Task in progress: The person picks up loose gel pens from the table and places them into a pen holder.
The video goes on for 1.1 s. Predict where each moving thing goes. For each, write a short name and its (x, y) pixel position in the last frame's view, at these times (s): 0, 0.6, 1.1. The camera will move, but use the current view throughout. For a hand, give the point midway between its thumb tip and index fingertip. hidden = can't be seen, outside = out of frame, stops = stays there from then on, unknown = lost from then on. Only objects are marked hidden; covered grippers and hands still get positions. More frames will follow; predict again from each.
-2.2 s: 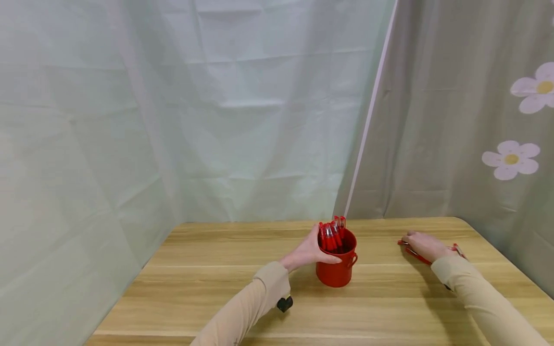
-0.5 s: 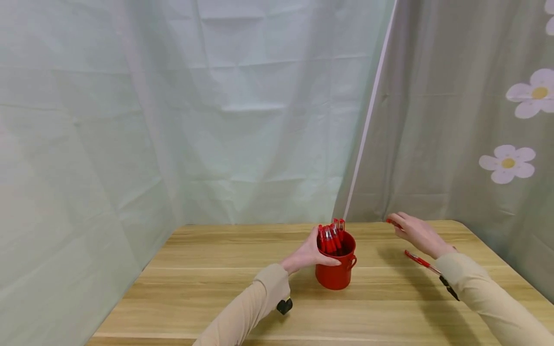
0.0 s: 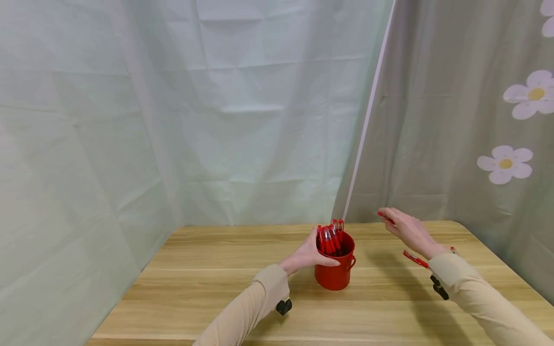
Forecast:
red gel pen: (389, 219) (382, 217) (370, 214)
right hand: (371, 221) (365, 212) (358, 205)

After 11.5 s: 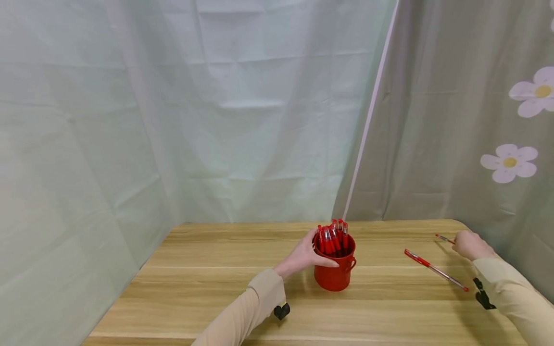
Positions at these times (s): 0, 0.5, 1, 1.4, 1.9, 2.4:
red gel pen: hidden (434, 231) (417, 227) (406, 222) (398, 215) (387, 207)

